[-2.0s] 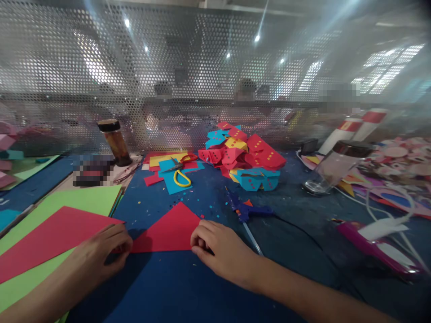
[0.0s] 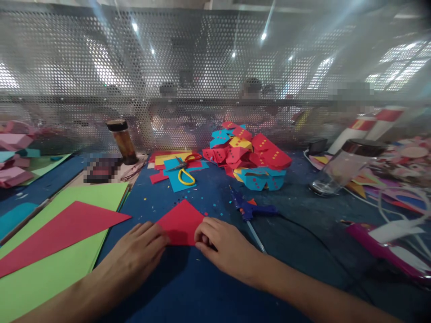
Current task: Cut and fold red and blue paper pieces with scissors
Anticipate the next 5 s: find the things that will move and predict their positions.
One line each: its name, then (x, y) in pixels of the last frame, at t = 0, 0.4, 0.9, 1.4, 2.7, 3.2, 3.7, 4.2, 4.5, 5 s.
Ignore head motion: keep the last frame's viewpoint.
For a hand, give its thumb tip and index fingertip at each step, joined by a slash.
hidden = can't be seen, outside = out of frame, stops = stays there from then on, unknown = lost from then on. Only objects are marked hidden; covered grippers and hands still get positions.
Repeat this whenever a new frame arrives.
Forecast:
left hand: (160, 243)/(168, 247) (165, 245)/(170, 251) (170, 243)/(172, 246) (170, 242)/(168, 247) (164, 235)/(159, 240) (158, 234)/(157, 238) (156, 232)/(158, 239) (157, 237)/(169, 246) (158, 240)/(169, 245) (162, 245)/(172, 242)
right hand: (200, 246)/(200, 245) (197, 244)/(199, 245) (195, 242)/(197, 244) (196, 246)/(199, 247) (201, 240)/(207, 241) stops

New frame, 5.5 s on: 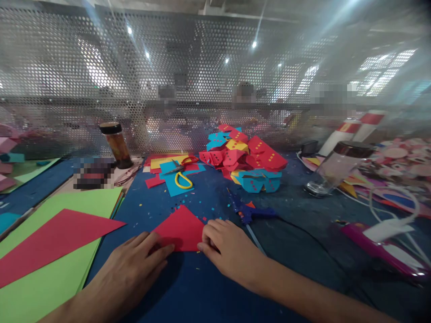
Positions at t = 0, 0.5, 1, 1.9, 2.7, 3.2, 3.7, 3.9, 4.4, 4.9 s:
left hand: (162, 259)/(173, 251) (163, 261)/(175, 250) (167, 264)/(178, 251) (171, 275)/(185, 251) (174, 277)/(187, 252) (171, 273)/(189, 252) stops
right hand: (201, 245)/(209, 249) (201, 245)/(208, 248) (201, 245)/(209, 248) (206, 245)/(214, 248) (213, 247)/(221, 245) (218, 244)/(219, 245) (193, 246)/(193, 247) (196, 247)/(195, 248) (212, 247)/(210, 249) (228, 248)/(224, 250)

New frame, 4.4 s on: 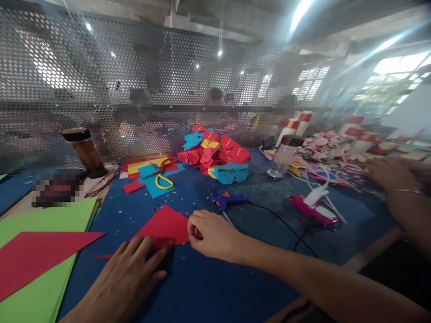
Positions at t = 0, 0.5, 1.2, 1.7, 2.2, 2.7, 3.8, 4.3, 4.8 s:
left hand: (160, 268)/(173, 246) (160, 269)/(174, 244) (160, 268)/(174, 245) (160, 267)/(175, 244) (159, 267)/(174, 244) (161, 266)/(175, 244) (158, 240)/(164, 244) (151, 244)/(159, 245) (138, 245)/(142, 250)
right hand: (195, 235)/(194, 237) (209, 233)/(206, 235) (212, 231)/(213, 234) (215, 230)/(214, 234) (218, 229)/(217, 233) (220, 227)/(213, 231) (185, 238)/(185, 239) stops

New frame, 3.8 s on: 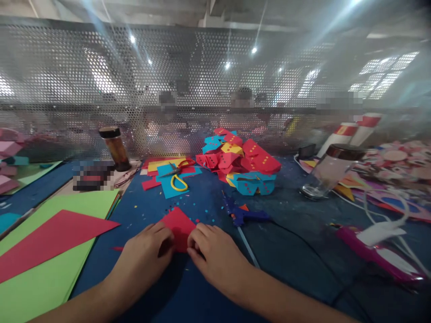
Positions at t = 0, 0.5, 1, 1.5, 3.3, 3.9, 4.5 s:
left hand: (164, 243)/(169, 249) (157, 246)/(164, 250) (145, 244)/(148, 250) (131, 244)/(135, 248) (140, 245)/(146, 250) (141, 247)/(145, 254) (144, 244)/(140, 254)

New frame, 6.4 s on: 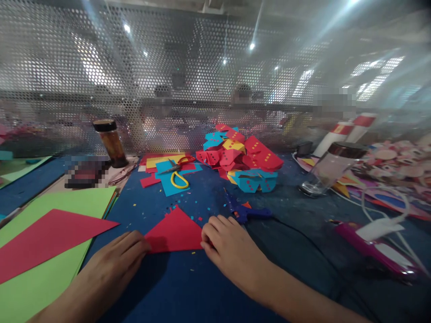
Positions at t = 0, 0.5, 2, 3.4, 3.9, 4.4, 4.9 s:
left hand: (145, 252)/(152, 253) (146, 254)/(161, 249) (157, 260)/(172, 248) (167, 281)/(180, 255) (166, 279)/(180, 256) (169, 277)/(181, 253) (169, 278)/(180, 252)
right hand: (206, 239)/(208, 244) (201, 247)/(201, 248) (200, 245)/(201, 249) (188, 244)/(187, 247) (199, 243)/(198, 247) (222, 242)/(220, 247) (232, 246)/(224, 246)

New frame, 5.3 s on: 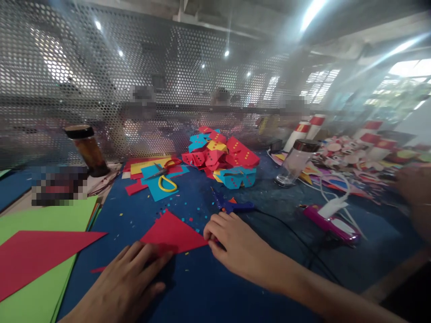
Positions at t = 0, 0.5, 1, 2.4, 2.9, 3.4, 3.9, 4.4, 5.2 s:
left hand: (164, 278)/(176, 254) (157, 256)/(166, 262) (160, 249)/(168, 253) (142, 253)/(147, 258) (130, 255)/(134, 260) (114, 260)/(117, 263) (108, 262)/(111, 265) (101, 263)/(102, 267) (148, 275)/(154, 267)
right hand: (214, 240)/(210, 243) (186, 244)/(186, 246) (186, 245)/(185, 247) (186, 245)/(186, 248) (187, 244)/(186, 248) (187, 244)/(186, 248) (188, 244)/(186, 249) (188, 242)/(187, 248) (183, 247)/(186, 248)

